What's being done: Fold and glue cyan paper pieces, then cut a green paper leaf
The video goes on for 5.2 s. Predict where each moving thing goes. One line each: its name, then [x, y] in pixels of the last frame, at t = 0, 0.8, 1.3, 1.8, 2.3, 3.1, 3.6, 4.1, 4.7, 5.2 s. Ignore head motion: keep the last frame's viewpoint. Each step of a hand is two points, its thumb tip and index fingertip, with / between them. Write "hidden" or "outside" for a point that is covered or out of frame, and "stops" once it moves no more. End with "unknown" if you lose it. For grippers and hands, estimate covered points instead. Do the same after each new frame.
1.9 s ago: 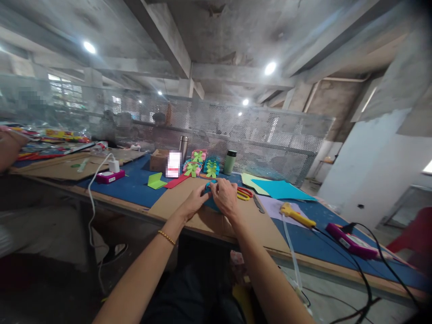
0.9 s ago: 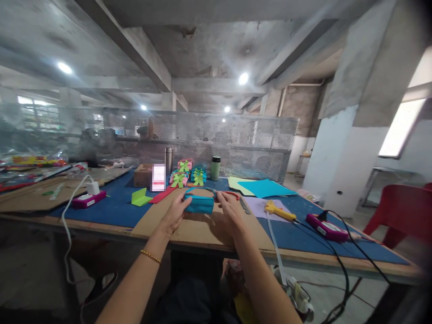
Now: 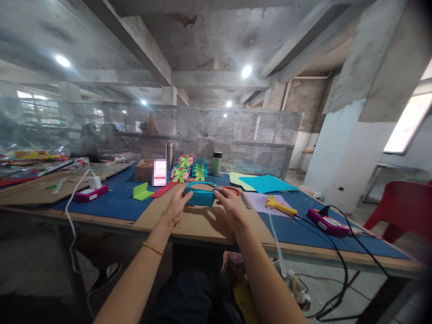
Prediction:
left hand: [195, 191]/[195, 184] [195, 191]/[195, 185] [196, 191]/[196, 185] [195, 190]/[195, 187] [196, 192]/[195, 188] [197, 192]/[197, 188] [189, 188]/[190, 187] [194, 188]/[192, 193] stops
right hand: [215, 190]/[212, 191] [211, 192]/[212, 195] [209, 193]/[208, 193] [208, 195]/[210, 196] [210, 191]/[210, 195] [210, 193]/[209, 193] [213, 188]/[211, 187] [195, 208]/[196, 190] stops

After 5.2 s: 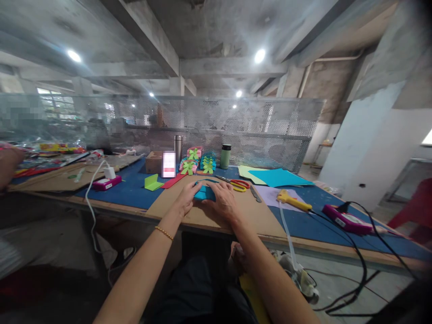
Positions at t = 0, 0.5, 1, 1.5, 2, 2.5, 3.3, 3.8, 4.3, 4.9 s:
folded cyan paper box: [205, 193] [204, 194] [204, 192] [205, 187] [208, 188] [210, 188] [207, 187] [208, 186] [210, 183] [214, 180]
left hand: [205, 183]/[203, 186] [207, 183]/[207, 184] [205, 182]/[204, 184] [198, 177]/[199, 175] [200, 175]/[202, 178] stops
right hand: [202, 200]/[204, 183] [197, 198]/[202, 186] [203, 197]/[205, 186] [223, 182]/[220, 186] [212, 186]/[215, 189] [211, 190]/[214, 190] [221, 180]/[219, 186] [217, 183]/[218, 191] [221, 181]/[221, 189] [224, 181]/[224, 188]

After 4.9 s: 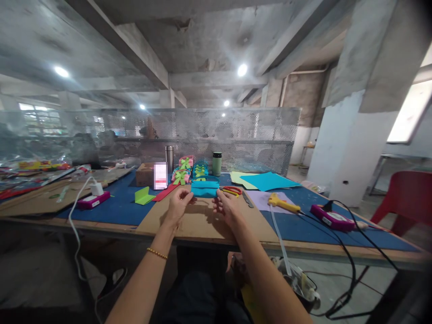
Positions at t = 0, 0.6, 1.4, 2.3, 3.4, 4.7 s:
folded cyan paper box: [205, 189] [199, 186] [199, 187] [201, 188] [200, 190] [203, 202]
left hand: [195, 193]/[190, 194] [191, 192]/[187, 195] [192, 193]/[187, 195] [192, 194]/[188, 196] [192, 193]/[189, 197] [202, 198]/[203, 194]

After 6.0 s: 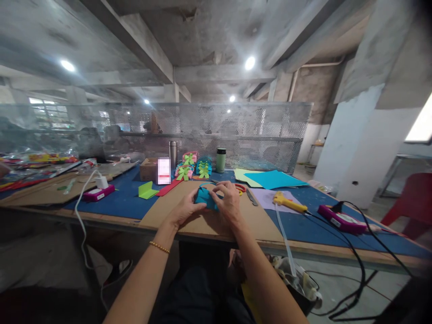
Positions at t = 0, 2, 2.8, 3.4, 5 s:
left hand: [209, 205]/[209, 189] [199, 189]/[200, 189] [194, 184]/[199, 185] [198, 191]/[198, 191] unknown
right hand: [211, 190]/[212, 192] [214, 191]/[212, 192] [214, 191]/[214, 190] [214, 196]/[213, 191] [215, 208]/[213, 203]

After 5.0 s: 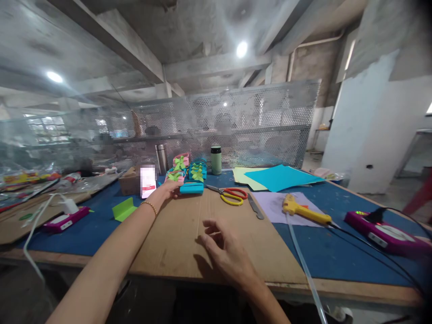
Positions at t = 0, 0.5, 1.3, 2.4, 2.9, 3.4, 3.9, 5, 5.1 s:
folded green paper: [125, 211] [125, 211] [125, 211] [208, 231] [207, 228] [207, 217] [197, 208] [199, 216] [200, 217]
right hand: [203, 235]/[202, 226] [203, 234]/[202, 226] [203, 232]/[202, 226] [208, 229]/[210, 217] [209, 231]/[213, 235] [211, 235]/[211, 242] [223, 277]/[217, 281] [307, 204]/[310, 206] [293, 196]/[294, 196]

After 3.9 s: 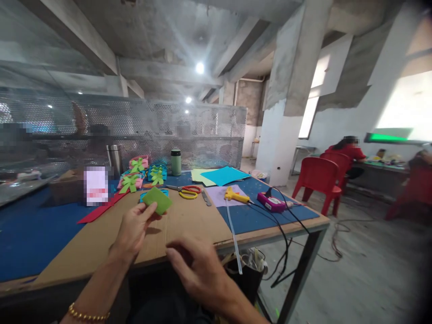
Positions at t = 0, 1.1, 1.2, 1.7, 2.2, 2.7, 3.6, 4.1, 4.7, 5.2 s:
folded green paper: [157, 200] [157, 207] [158, 208] [156, 204] [150, 199] [155, 205] [153, 217] stops
left hand: [163, 204]/[161, 205] [158, 210]/[158, 212] [159, 211]/[158, 212] [157, 209]/[156, 210] [155, 207]/[156, 206] [159, 209]/[157, 202] [155, 208]/[157, 205] [150, 210]/[151, 203] [147, 212]/[151, 201] [152, 211]/[153, 200]
right hand: [177, 236]/[173, 243] [238, 189]/[240, 190] [230, 183]/[231, 184] [165, 182]/[167, 189] [155, 202]/[157, 212] [161, 208]/[158, 208] [156, 206]/[146, 211] [158, 218]/[152, 219] [160, 218]/[152, 221] [159, 223]/[152, 222]

